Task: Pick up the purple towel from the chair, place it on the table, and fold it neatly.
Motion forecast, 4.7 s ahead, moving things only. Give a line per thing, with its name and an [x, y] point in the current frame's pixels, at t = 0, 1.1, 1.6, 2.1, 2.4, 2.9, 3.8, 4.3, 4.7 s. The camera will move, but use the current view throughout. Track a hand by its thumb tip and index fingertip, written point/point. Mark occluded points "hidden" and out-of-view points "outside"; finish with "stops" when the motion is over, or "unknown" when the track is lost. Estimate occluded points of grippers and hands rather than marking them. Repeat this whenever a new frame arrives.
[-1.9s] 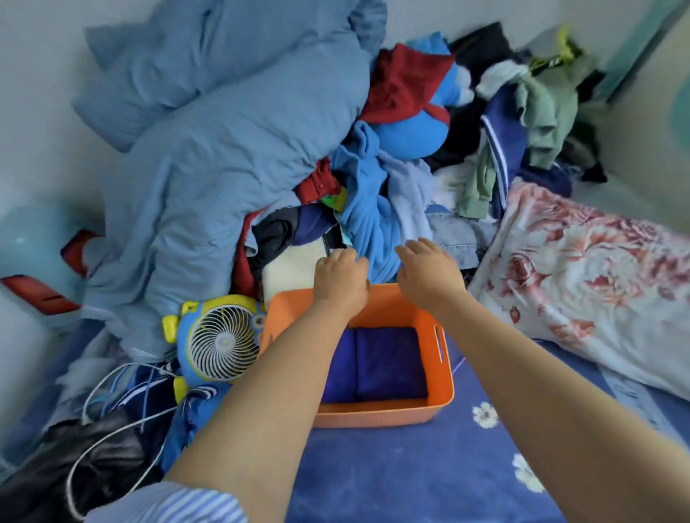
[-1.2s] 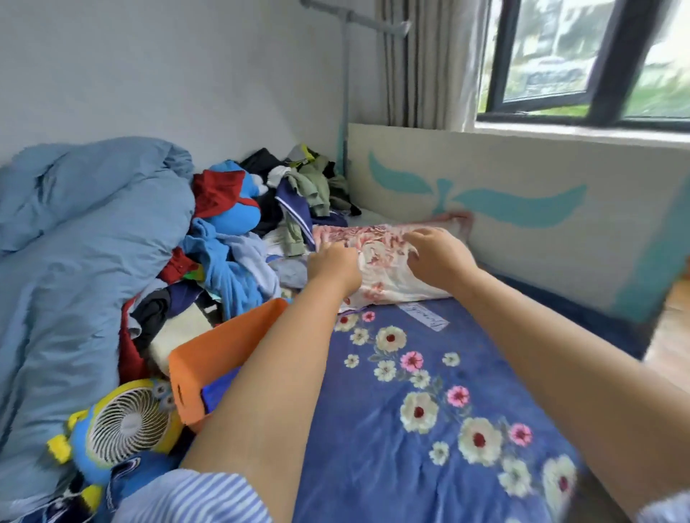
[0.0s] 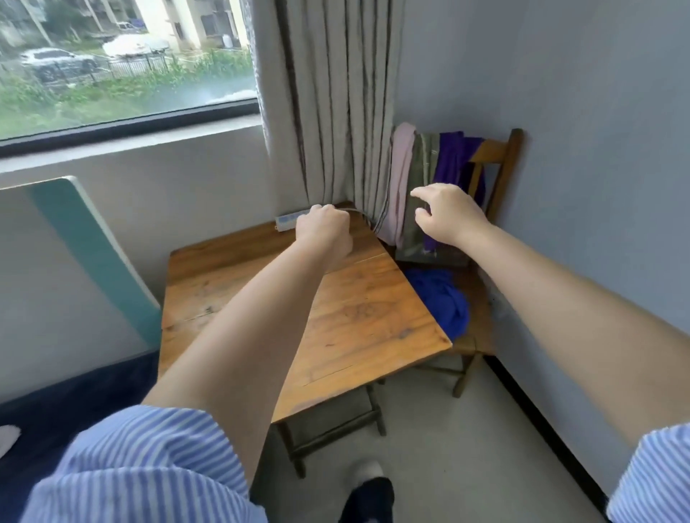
purple towel: [455, 170] [456, 166] [461, 168] [476, 154] [465, 157] [389, 253] [273, 275] [209, 202] [210, 243]
left hand: [338, 230]/[337, 226] [459, 133]/[448, 137] [458, 134]/[455, 140] [449, 131]/[454, 134] [421, 138]/[434, 132] [310, 191]/[316, 184] [179, 260]/[181, 258] [126, 174]/[124, 167] [141, 282]/[142, 281]
right hand: [422, 206]/[412, 189] [483, 142]/[479, 139] [484, 159]/[481, 150] [505, 125]/[501, 128] [494, 120]/[491, 125] [406, 171]/[399, 177] [299, 198]/[291, 201] [241, 121]/[236, 118] [275, 217]/[269, 224]

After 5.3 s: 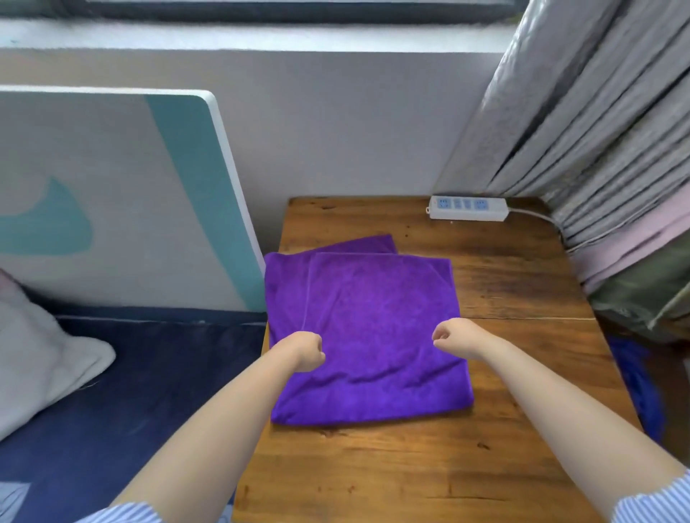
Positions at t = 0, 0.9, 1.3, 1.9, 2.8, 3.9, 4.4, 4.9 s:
purple towel: [364, 332] [367, 329] [410, 369] [417, 376] [392, 359] [393, 357] [398, 362] [401, 367]
left hand: [318, 348]/[313, 347] [351, 333]/[332, 330] [400, 373]/[384, 381] [371, 299]/[368, 293] [285, 299]/[290, 304] [315, 311]/[309, 313] [315, 344]/[311, 341] [303, 307]/[303, 313]
right hand: [438, 338]/[434, 339] [385, 330]/[386, 322] [436, 367]/[432, 349] [487, 304]/[483, 290] [433, 264]/[421, 264] [429, 272]/[430, 274] [432, 271]/[430, 274] [445, 272]/[444, 275]

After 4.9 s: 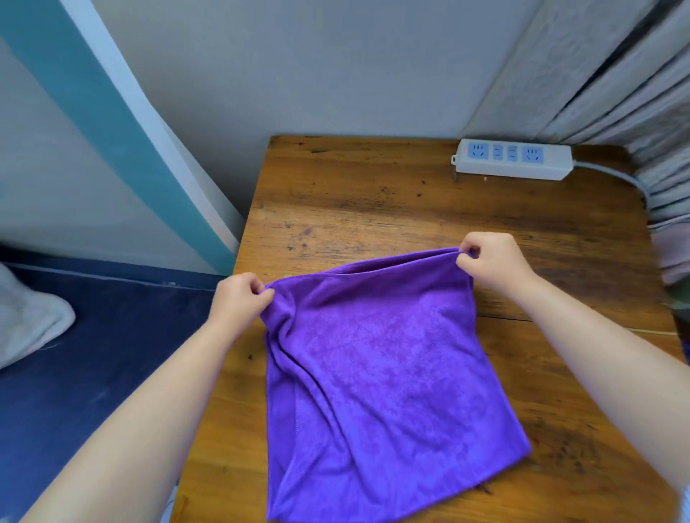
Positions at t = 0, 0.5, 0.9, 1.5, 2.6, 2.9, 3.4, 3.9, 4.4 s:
purple towel: [386, 383] [384, 387] [377, 395] [452, 359] [393, 199] [398, 173] [385, 361] [382, 387] [381, 402]
left hand: [266, 289]/[262, 300] [257, 303]/[243, 308] [229, 315]/[218, 315] unknown
right hand: [465, 254]/[464, 257] [486, 263]/[490, 268] [538, 287]/[541, 294] unknown

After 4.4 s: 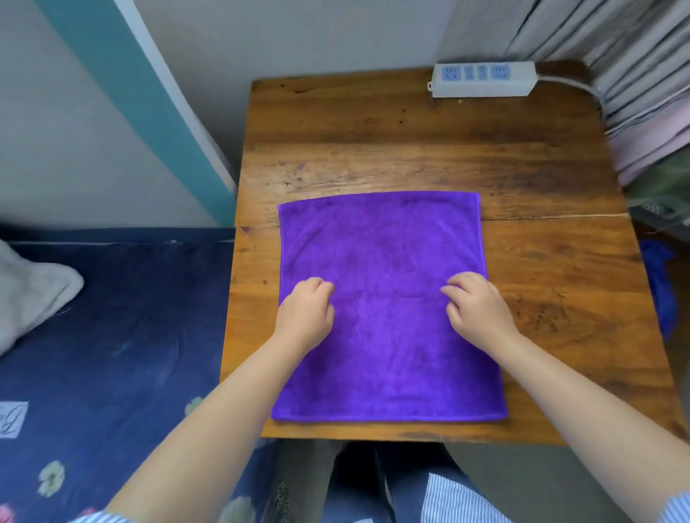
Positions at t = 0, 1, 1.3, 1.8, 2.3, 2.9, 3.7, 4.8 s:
purple towel: [386, 307] [386, 307] [386, 308] [387, 232] [387, 261] [383, 270] [381, 277] [381, 277]
left hand: [326, 298]/[325, 293] [329, 205]/[319, 191] [319, 206]/[312, 188] [286, 155]/[285, 163] [307, 291]/[298, 274] [308, 344]/[301, 324] [333, 272]/[322, 261] [347, 285]/[331, 266]
right hand: [452, 304]/[448, 306] [446, 179]/[448, 166] [455, 197]/[451, 180] [478, 112]/[472, 112] [504, 229]/[496, 226] [503, 308]/[499, 308] [419, 268]/[416, 261] [431, 283]/[439, 256]

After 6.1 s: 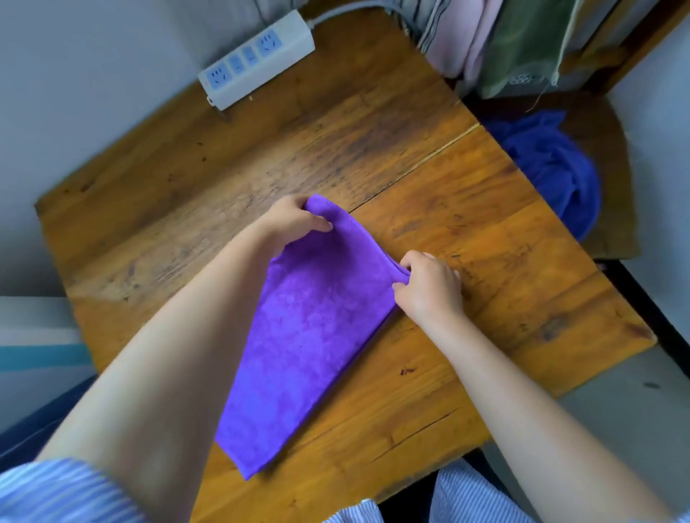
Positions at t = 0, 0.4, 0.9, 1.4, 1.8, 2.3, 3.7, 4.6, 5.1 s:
purple towel: [307, 329] [331, 277] [308, 332] [317, 332] [305, 342] [311, 335] outside hidden hidden
left hand: [328, 226]/[329, 215] [297, 172]/[290, 137] [233, 308]/[241, 308] [226, 369]/[247, 350] [244, 370]/[247, 373] [257, 362]/[248, 364] outside unknown
right hand: [400, 277]/[399, 265] [422, 183]/[420, 176] [372, 352]/[359, 356] [360, 413]/[352, 410] [353, 360]/[344, 353] [270, 289]/[268, 250] outside unknown

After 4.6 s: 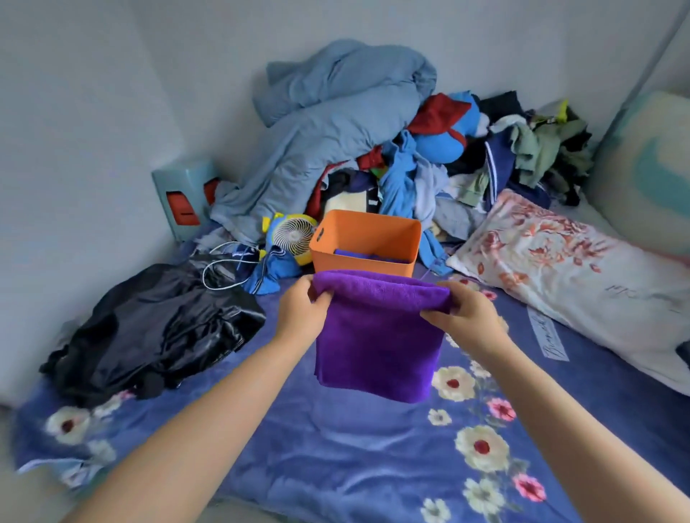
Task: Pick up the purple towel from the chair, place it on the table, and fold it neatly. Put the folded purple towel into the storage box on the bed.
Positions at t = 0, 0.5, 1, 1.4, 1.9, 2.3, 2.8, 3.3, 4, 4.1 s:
purple towel: [379, 332] [365, 182] [371, 192] [377, 243] [382, 255] stops
left hand: [326, 286]/[321, 280] [336, 188]/[334, 187] [354, 199]/[354, 196] [361, 242]/[360, 249] [370, 254]/[366, 257] [384, 264]/[380, 264] [378, 258]/[378, 251] [380, 204]/[379, 201] [444, 187]/[449, 186] [492, 217]/[501, 217]
right hand: [422, 314]/[419, 296] [399, 199]/[393, 188] [394, 203]/[394, 195] [400, 247]/[402, 248] [402, 259]/[412, 252] [392, 262]/[397, 258] [391, 259]/[398, 253] [411, 206]/[410, 201] [514, 212]/[522, 186] [577, 258]/[590, 228]

